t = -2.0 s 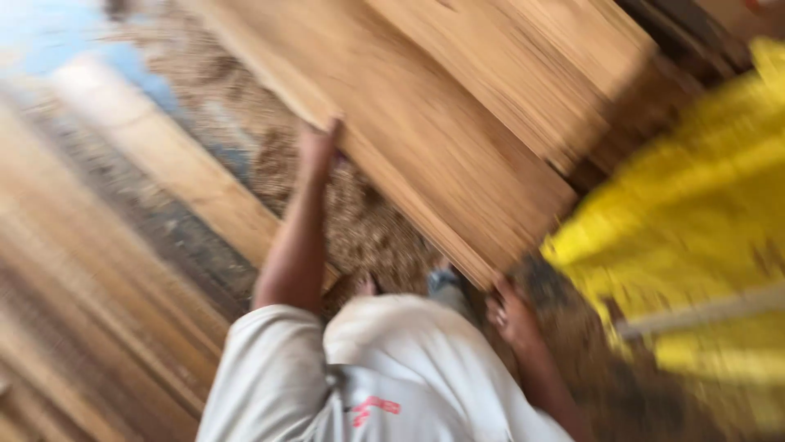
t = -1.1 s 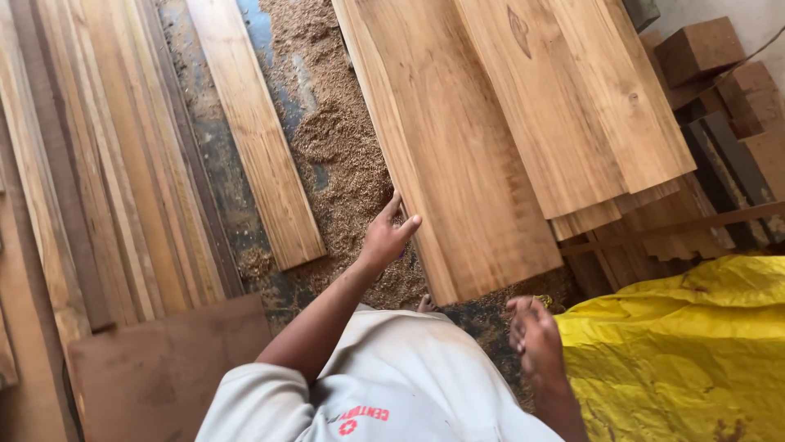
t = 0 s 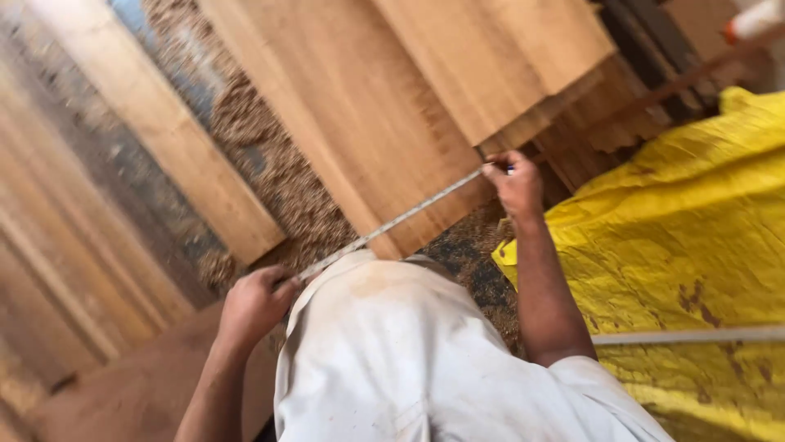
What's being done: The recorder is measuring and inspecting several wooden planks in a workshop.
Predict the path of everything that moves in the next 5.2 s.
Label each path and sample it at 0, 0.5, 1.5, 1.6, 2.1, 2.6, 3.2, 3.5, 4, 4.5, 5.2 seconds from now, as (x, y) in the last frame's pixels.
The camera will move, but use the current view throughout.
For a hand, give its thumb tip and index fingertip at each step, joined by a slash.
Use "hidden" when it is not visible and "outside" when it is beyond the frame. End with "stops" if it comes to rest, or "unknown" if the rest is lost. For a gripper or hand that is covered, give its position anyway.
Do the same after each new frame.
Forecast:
purple and white tape measure: (282, 285) (291, 290) (300, 287) (297, 282) (189, 257) (137, 187) outside outside outside outside outside
narrow wooden strip: (300, 135) (300, 135) (300, 135) (300, 135) (168, 62) outside outside outside outside outside outside
left hand: (296, 282)/(292, 278) (299, 290)/(299, 285) (308, 285)/(307, 283) (304, 280)/(305, 279) (195, 245)/(200, 245) (127, 164)/(143, 167) outside outside outside outside outside
right hand: (485, 170)/(489, 161) (482, 152)/(487, 150) (488, 145)/(497, 145) (489, 155)/(497, 157) (337, 228)/(343, 195) (294, 137)/(301, 104) (221, 7)/outside outside outside outside outside

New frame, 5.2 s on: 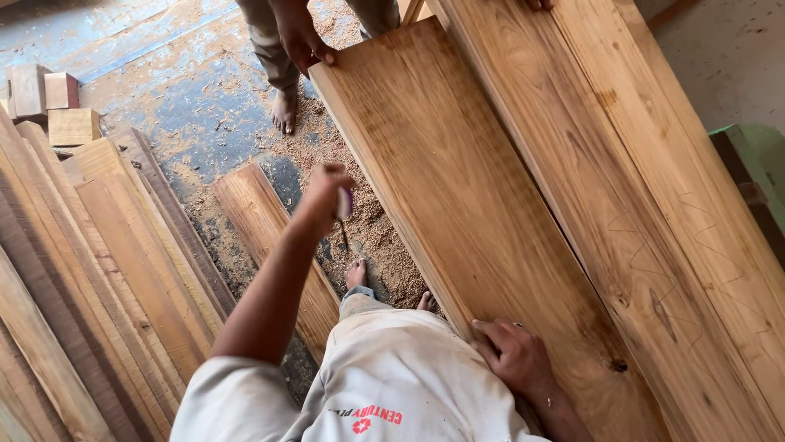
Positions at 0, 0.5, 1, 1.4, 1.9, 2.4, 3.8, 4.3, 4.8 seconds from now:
purple and white tape measure: (343, 203) (384, 277) (276, 157) (294, 141) (303, 139) (307, 136) (429, 224) (461, 226) (505, 229)
narrow wooden strip: (448, 295) (431, 289) (431, 281) (430, 283) (430, 278) (430, 275) (502, 390) (498, 405) outside
left hand: (362, 182)/(350, 171) (387, 288)/(395, 263) (294, 154)/(293, 162) (309, 138)/(306, 144) (309, 138)/(309, 141) (315, 136)/(313, 141) (459, 200)/(452, 201) unknown
right hand: (472, 343)/(476, 322) (460, 265)/(463, 266) (428, 277)/(432, 266) (426, 280)/(432, 266) (431, 277)/(437, 265) (432, 277)/(439, 265) outside outside outside

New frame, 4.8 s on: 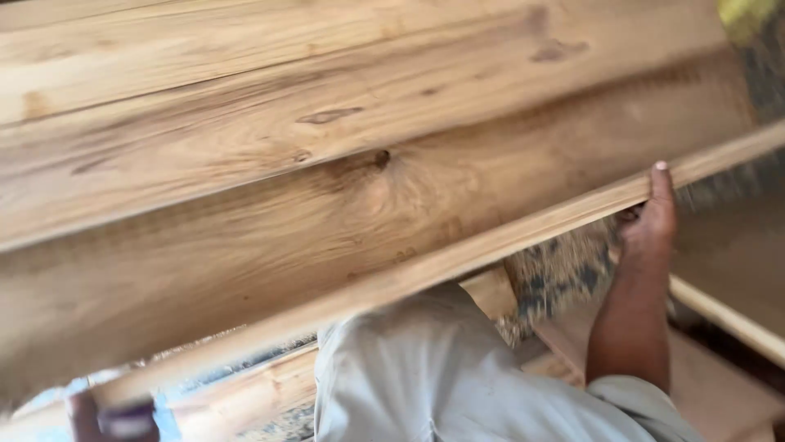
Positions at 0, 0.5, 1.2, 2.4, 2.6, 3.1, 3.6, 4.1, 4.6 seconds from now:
purple and white tape measure: (126, 417) (97, 343) (184, 381) (549, 397) (591, 370) (598, 343) (616, 316) (630, 313) (640, 335)
narrow wooden strip: (423, 270) (321, 213) (277, 191) (284, 271) (348, 227) (498, 194) (612, 247) (618, 221) (733, 329)
left hand: (83, 403)/(113, 393) (48, 310)/(77, 316) (118, 374)/(131, 363) (520, 411)/(511, 407) (564, 380)/(558, 379) (573, 343)/(566, 347) (603, 309)/(595, 314) (610, 317)/(603, 320) (635, 338)/(614, 342)
right hand: (662, 168)/(649, 171) (577, 85)/(584, 107) (513, 98)/(526, 92) (377, 197)/(353, 186) (464, 162)/(445, 142) (638, 110)/(626, 67) (675, 166)/(652, 140) (651, 135)/(628, 130) (680, 196)/(663, 181)

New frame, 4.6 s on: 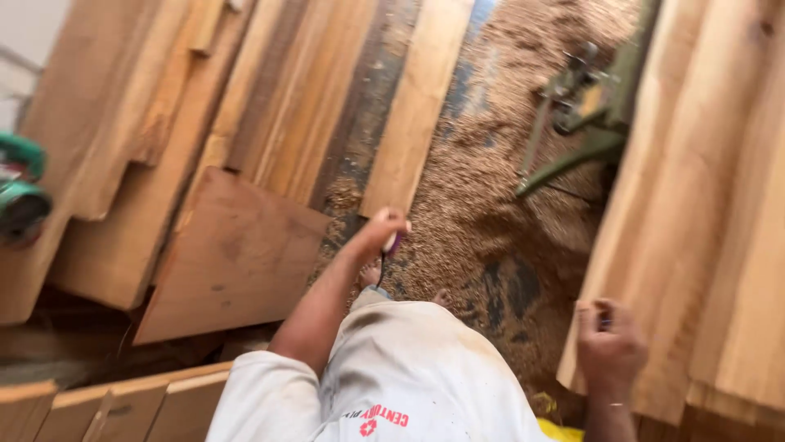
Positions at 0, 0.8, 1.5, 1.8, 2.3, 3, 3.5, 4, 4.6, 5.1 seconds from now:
blue and silver pen: (604, 319) (513, 284) hidden hidden hidden hidden hidden hidden hidden outside
left hand: (410, 228)/(403, 219) (334, 290)/(328, 292) (338, 289)/(332, 288) (334, 286)/(328, 285) (344, 269)/(337, 268) (350, 253)/(344, 252) (361, 248)/(355, 247) (364, 243)/(358, 241) (377, 270)/(375, 268) (382, 302)/(375, 292)
right hand: (583, 303)/(600, 303) (501, 284)/(510, 274) (499, 284)/(493, 266) (491, 286)/(484, 270) (505, 296)/(497, 280) (500, 304)/(495, 289) (496, 308)/(495, 293) (497, 309)/(495, 295) (660, 351)/(648, 337) outside

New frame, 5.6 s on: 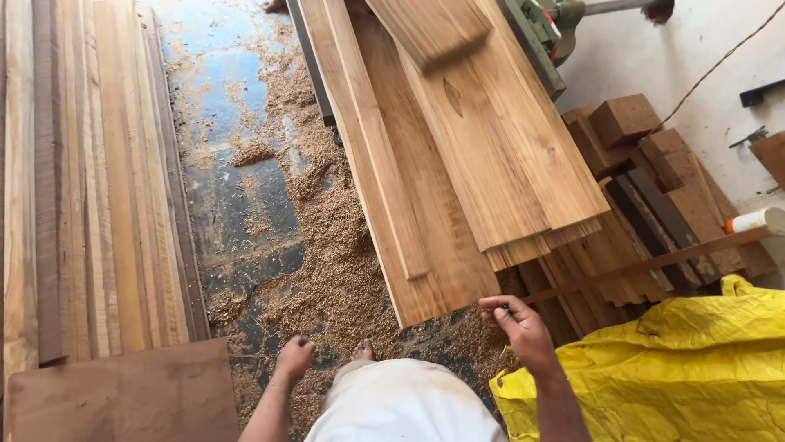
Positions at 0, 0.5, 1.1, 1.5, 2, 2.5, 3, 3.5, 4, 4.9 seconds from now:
purple and white tape measure: hidden (342, 281) (493, 222) (505, 221) (523, 254) (453, 228) (380, 224) (401, 221) (450, 209) (449, 203)
light wooden plank with straight grain: (427, 18) (427, 18) (427, 18) (504, 79) (505, 106) (522, 148) stops
blue and silver pen: (503, 309) (611, 275) (604, 180) (582, 178) (590, 245) (590, 199) (588, 174) stops
left hand: (312, 344)/(312, 344) (353, 274)/(350, 263) (508, 214)/(475, 189) (513, 216)/(485, 186) (546, 257)/(515, 222) (475, 233)/(465, 221) (395, 220)/(385, 222) (417, 219)/(409, 220) (462, 209)/(450, 208) (464, 206)/(447, 207)
right hand: (497, 311)/(484, 304) (588, 262)/(594, 257) (591, 177)/(597, 166) (569, 175)/(576, 164) (568, 237)/(565, 231) (571, 208)/(572, 208) (574, 172)/(573, 175) (573, 172)/(575, 176) stops

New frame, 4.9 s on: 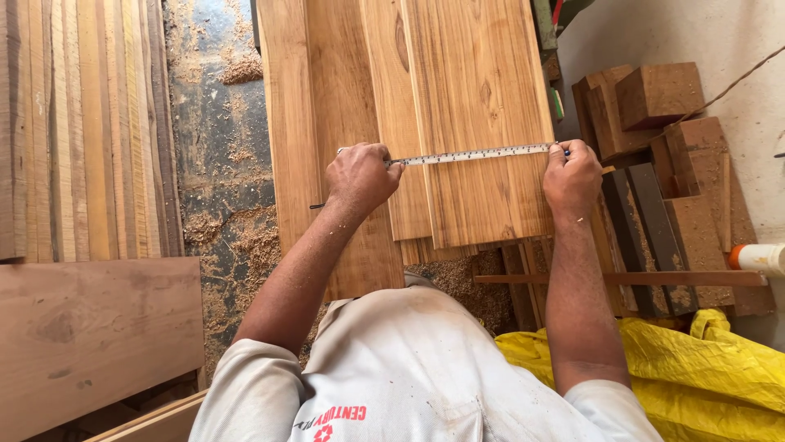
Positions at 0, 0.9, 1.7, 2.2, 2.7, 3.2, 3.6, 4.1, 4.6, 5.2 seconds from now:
purple and white tape measure: (384, 163) (413, 182) (379, 306) (301, 407) (250, 436) (207, 336) hidden hidden hidden hidden
blue and silver pen: (565, 152) (514, 284) (478, 321) (339, 384) (273, 400) (200, 270) (186, 184) (187, 143) (245, 144) (233, 139)
left hand: (398, 169)/(383, 167) (432, 180)/(419, 187) (394, 307)/(391, 299) (303, 397)/(312, 393) (250, 422)/(252, 418) (205, 331)/(209, 327) (161, 276)/(167, 272) (109, 273)/(89, 283) (100, 275)/(90, 280) (90, 248)/(79, 254)
right hand: (554, 144)/(558, 151) (499, 273)/(537, 243) (454, 322)/(454, 309) (327, 391)/(318, 379) (261, 417)/(258, 405) (192, 288)/(191, 280) (176, 199)/(174, 191) (172, 152)/(187, 147) (234, 152)/(251, 152) (221, 150)/(239, 148)

